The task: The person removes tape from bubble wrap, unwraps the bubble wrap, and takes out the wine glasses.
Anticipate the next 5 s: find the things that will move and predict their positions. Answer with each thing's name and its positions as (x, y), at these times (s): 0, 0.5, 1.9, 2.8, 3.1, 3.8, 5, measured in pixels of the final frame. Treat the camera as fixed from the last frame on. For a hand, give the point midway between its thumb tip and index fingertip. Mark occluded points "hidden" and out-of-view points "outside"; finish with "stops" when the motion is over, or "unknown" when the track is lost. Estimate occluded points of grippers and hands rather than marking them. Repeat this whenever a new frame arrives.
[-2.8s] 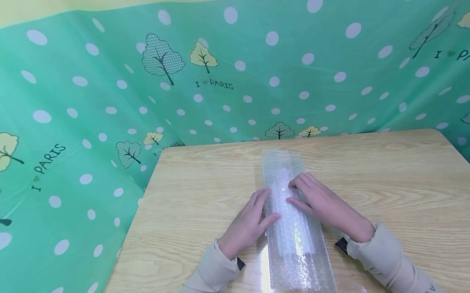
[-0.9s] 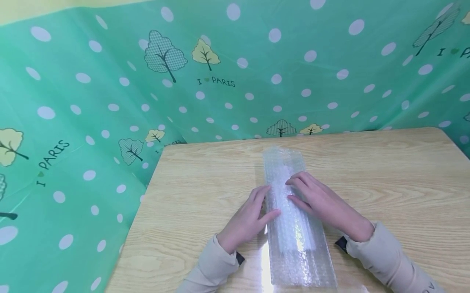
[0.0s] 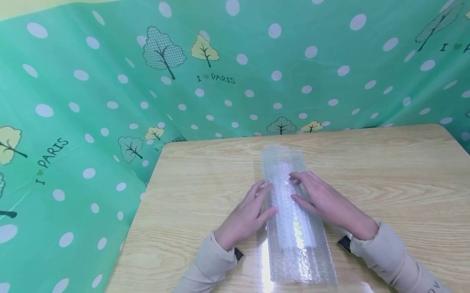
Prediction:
left hand: (273, 197) (270, 197) (258, 196) (259, 197) (255, 199) (247, 200) (236, 197)
right hand: (290, 187) (294, 187) (299, 192) (317, 196) (323, 193) (331, 191) (342, 191)

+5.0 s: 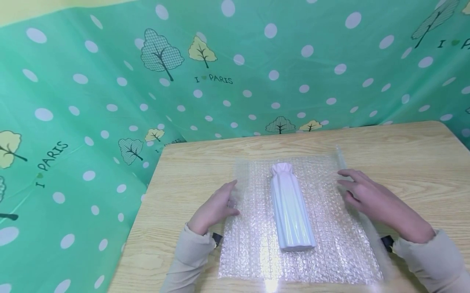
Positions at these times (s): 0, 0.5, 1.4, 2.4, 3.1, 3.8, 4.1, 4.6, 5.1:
left hand: (235, 197) (233, 198) (229, 198) (226, 189) (245, 181) (264, 181) (271, 186) (282, 192) (283, 192)
right hand: (341, 189) (346, 190) (352, 188) (356, 180) (331, 175) (313, 177) (306, 183) (301, 187) (296, 191)

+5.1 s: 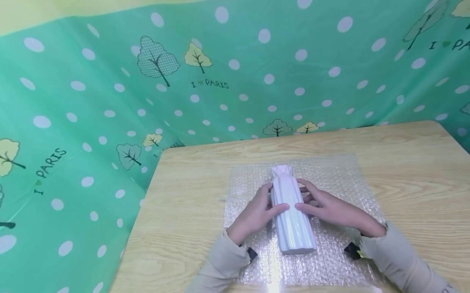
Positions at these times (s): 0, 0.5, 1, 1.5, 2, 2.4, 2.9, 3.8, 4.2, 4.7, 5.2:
white ribbed vase: (292, 209) (292, 209) (291, 210) (292, 209) (292, 205) (292, 204) (292, 201) (291, 196) (290, 191) (289, 188) (288, 185)
right hand: (294, 193) (294, 195) (294, 195) (294, 196) (295, 192) (296, 190) (295, 189) (297, 188) (298, 186) stops

